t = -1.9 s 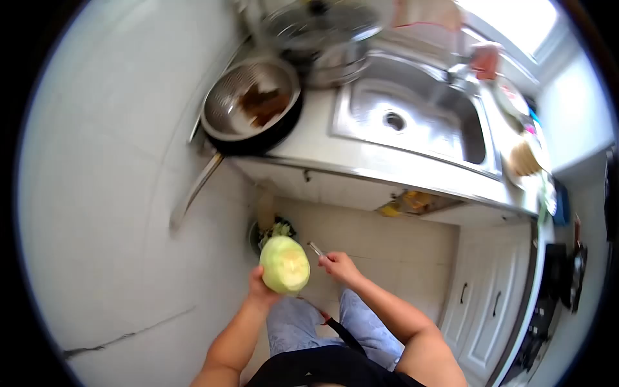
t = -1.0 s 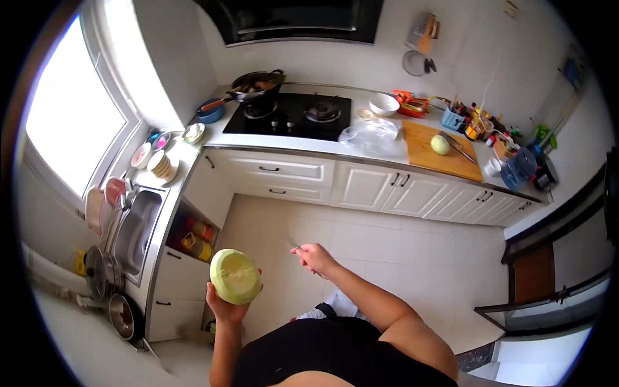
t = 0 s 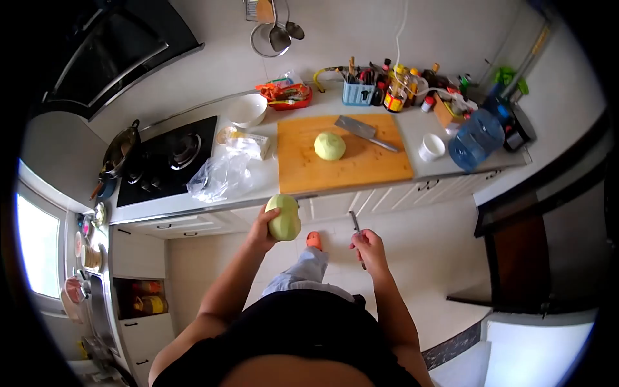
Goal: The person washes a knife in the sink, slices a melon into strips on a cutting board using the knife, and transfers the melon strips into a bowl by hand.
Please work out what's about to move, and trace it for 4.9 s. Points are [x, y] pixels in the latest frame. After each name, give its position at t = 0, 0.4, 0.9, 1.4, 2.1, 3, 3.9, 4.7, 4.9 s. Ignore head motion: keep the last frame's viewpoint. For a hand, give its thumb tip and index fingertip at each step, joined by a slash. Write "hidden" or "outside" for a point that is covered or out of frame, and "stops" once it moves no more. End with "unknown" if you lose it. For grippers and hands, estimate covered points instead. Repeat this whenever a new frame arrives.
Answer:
peeled pale green melon: [282, 217] [294, 163] [305, 152] [304, 147] [310, 151] [290, 144] [290, 144] hidden hidden
slim metal peeler: [358, 237] [358, 149] [326, 121] [306, 121] [306, 121] [306, 121] [300, 127] [112, 198] [94, 275]
steel cleaver: [366, 133] [366, 133] [366, 133] [353, 129] [368, 140] [363, 139] [237, 189] [116, 295] [110, 328]
left hand: [278, 209]/[284, 198] [297, 155]/[290, 156] [317, 162]/[300, 145] [329, 139]/[317, 134] [319, 155]/[311, 141] [329, 127]/[328, 124] [256, 185]/[251, 183] [113, 293]/[116, 286] [107, 324]/[107, 318]
right hand: [354, 237]/[354, 238] [348, 147]/[353, 149] [329, 124]/[329, 124] [344, 117]/[345, 113] [371, 139]/[376, 139] [369, 134]/[370, 138] [307, 128]/[306, 126] [116, 209]/[116, 212] [95, 281]/[100, 286]

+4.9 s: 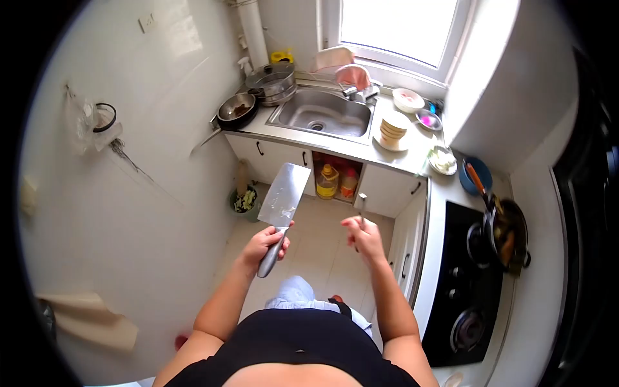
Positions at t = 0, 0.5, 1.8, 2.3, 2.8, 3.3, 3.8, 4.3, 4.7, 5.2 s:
slim metal peeler: [361, 221] [360, 120] [335, 106] [328, 98] [331, 100] [333, 98] [341, 96] [337, 97] [334, 97] [331, 98]
steel cleaver: [280, 211] [299, 116] [322, 109] [319, 107] [320, 95] stops
left hand: [280, 233]/[291, 228] [299, 123]/[304, 126] [325, 112]/[329, 113] [322, 110]/[326, 110] [329, 97]/[330, 99] [326, 103]/[331, 104] [320, 102]/[320, 107] [334, 96]/[332, 92] [332, 97]/[333, 93] [319, 106]/[328, 99]
right hand: [351, 220]/[344, 224] [352, 121]/[349, 122] [332, 107]/[331, 110] [330, 95]/[326, 98] [332, 99]/[331, 101] [330, 99]/[330, 103] [334, 103]/[335, 102] stops

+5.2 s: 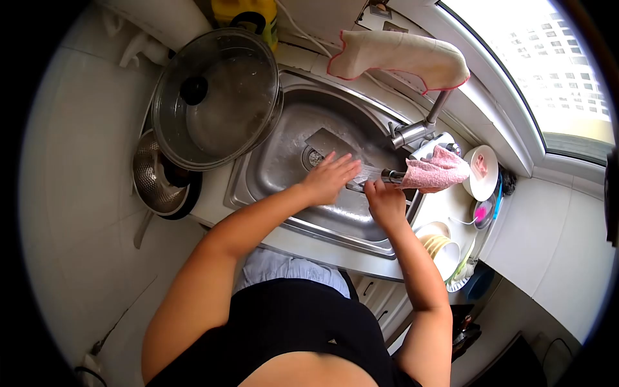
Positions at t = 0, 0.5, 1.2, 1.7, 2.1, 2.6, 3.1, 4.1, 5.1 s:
slim metal peeler: [366, 189] [368, 185] [362, 184] [366, 176] [370, 170] [361, 170] [417, 191] [379, 208] [379, 352]
steel cleaver: [346, 163] [354, 161] [345, 161] [349, 166] [347, 167] [340, 149] [354, 146] [339, 192] [362, 312]
left hand: [335, 182]/[357, 165] [320, 154]/[331, 127] [330, 173]/[346, 142] [344, 165]/[339, 138] [333, 146]/[325, 135] [348, 147]/[356, 150] [367, 144]/[370, 149] [324, 216]/[321, 213] [333, 321]/[346, 304]
right hand: [372, 191]/[374, 190] [377, 187]/[379, 186] [373, 184]/[374, 186] [366, 197]/[369, 187] [357, 178]/[358, 181] [350, 158]/[349, 160] [407, 200]/[405, 194] [379, 225]/[376, 221] [384, 353]/[378, 348]

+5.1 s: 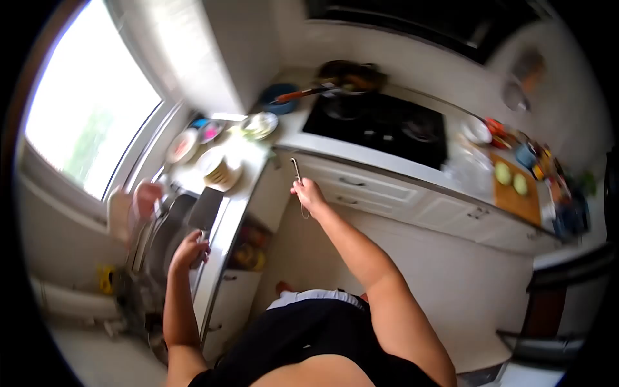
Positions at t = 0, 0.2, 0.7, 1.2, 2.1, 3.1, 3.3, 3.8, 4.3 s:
peeled pale green melon: [520, 184] [520, 184] [520, 184] [520, 184] [520, 184] [520, 184] [524, 197] [525, 196] [529, 192]
slim metal peeler: [300, 186] [419, 202] [508, 223] [548, 205] [552, 159] hidden hidden hidden hidden
steel cleaver: [203, 219] [363, 200] [507, 208] [532, 185] [542, 188] [542, 203] [540, 204] [530, 199] [534, 190]
left hand: [207, 242]/[205, 232] [353, 229]/[352, 215] [501, 222]/[500, 218] [530, 194]/[528, 196] [547, 201]/[544, 200] [538, 199]/[536, 196] [526, 198]/[519, 186] [527, 199]/[522, 185] [529, 199]/[532, 188]
right hand: [293, 181]/[294, 190] [416, 196]/[412, 202] [509, 217]/[506, 219] [547, 206]/[546, 205] [553, 165]/[553, 166] [542, 208]/[542, 206] [542, 209]/[542, 204] [534, 208]/[533, 202] [538, 199]/[537, 194]

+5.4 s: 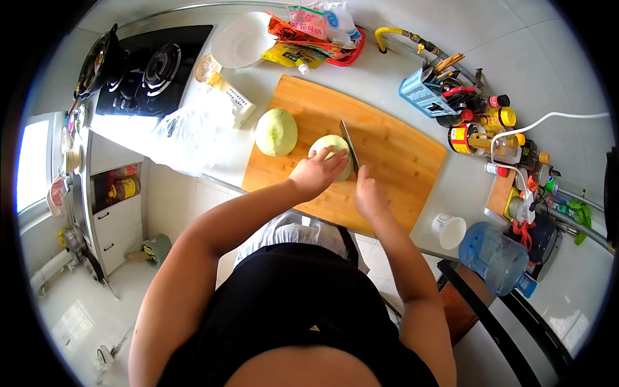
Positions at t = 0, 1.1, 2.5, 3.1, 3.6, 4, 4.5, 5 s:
steel cleaver: [352, 155] [351, 157] [348, 158] [349, 159] [344, 157] [342, 159] [345, 159] [341, 163]
left hand: [326, 173]/[345, 159] [324, 176]/[344, 160] [324, 179]/[340, 159] [324, 180]/[338, 161] [323, 179]/[336, 161] [323, 181]/[338, 162] [337, 161]/[318, 138] [337, 159]/[318, 140]
right hand: [361, 188]/[364, 175] [357, 189]/[361, 178] [358, 196]/[361, 183] [358, 200]/[363, 187] [351, 195]/[355, 183] [349, 190]/[351, 181] [350, 199]/[355, 184] [351, 202]/[355, 188]

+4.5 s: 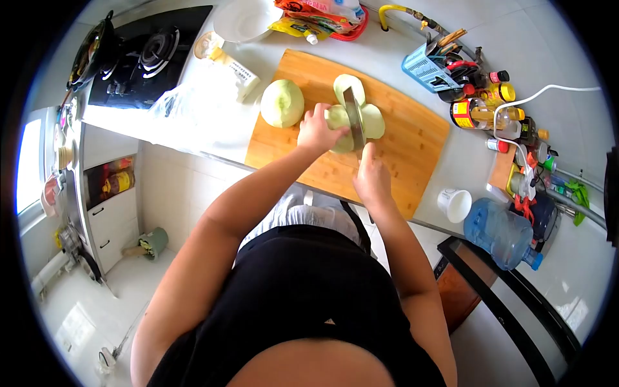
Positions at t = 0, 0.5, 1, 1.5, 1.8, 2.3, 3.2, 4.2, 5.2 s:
steel cleaver: [356, 127] [352, 129] [348, 132] [354, 142] [352, 141] [354, 140] [357, 147] [349, 137] [352, 135]
left hand: [346, 130]/[326, 107] [346, 128]/[326, 109] [345, 126]/[326, 110] [344, 122]/[326, 109] [344, 123]/[321, 109] [340, 124]/[322, 112] [358, 123]/[367, 120] [373, 121]/[383, 120] [371, 61]/[369, 49]
right hand: [361, 167]/[366, 151] [363, 169]/[367, 154] [353, 162]/[356, 156] [355, 166]/[362, 146] [355, 169]/[361, 162] [362, 175]/[369, 177] [358, 173]/[363, 167] [355, 176]/[359, 173] [360, 179]/[364, 177]

